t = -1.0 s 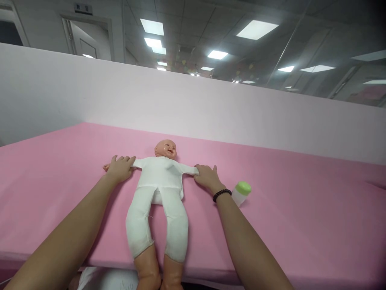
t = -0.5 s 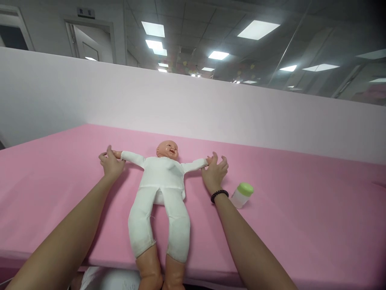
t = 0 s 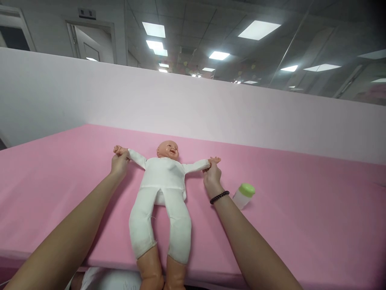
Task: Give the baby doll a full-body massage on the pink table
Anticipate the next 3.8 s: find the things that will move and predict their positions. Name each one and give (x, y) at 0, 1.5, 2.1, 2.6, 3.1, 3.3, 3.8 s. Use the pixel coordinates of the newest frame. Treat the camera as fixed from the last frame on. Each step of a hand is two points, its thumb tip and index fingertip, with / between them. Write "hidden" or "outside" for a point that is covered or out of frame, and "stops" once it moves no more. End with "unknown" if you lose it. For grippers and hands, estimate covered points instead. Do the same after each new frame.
left hand: (129, 153)/(128, 154) (127, 158)/(125, 155) (158, 167)/(166, 163) (130, 153)/(124, 153) (134, 153)/(128, 151) (153, 163)/(156, 156) (151, 160)/(151, 153)
right hand: (210, 160)/(210, 157) (210, 164)/(206, 162) (175, 181)/(166, 173) (211, 163)/(211, 160) unknown

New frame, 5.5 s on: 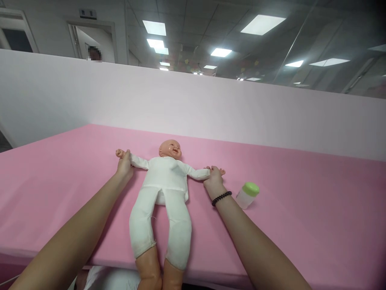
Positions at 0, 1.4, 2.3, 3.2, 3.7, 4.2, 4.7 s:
left hand: (130, 150)/(129, 153) (130, 152)/(124, 156) (161, 165)/(157, 168) (155, 157)/(150, 161) (160, 165)/(156, 168) (130, 155)/(124, 158) (129, 153)/(125, 157)
right hand: (211, 167)/(214, 168) (214, 163)/(220, 167) (174, 169)/(179, 172) (190, 158)/(194, 162) (177, 167)/(182, 171) (211, 164)/(215, 167) (211, 164)/(213, 167)

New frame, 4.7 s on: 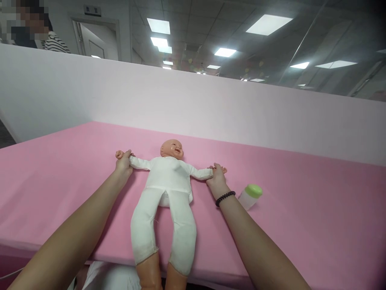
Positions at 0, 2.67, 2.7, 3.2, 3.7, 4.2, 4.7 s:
left hand: (131, 151)/(127, 155) (123, 154)/(123, 153) stops

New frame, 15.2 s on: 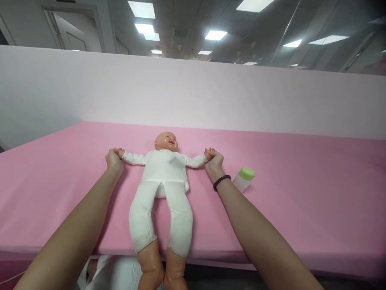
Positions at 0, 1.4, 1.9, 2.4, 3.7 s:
left hand: (118, 151)/(116, 151) (133, 146)/(132, 138) (142, 148)/(144, 150) (140, 147)/(141, 147) (138, 172)/(144, 171)
right hand: (208, 151)/(213, 152) (200, 144)/(196, 142) (193, 145)/(186, 151) unknown

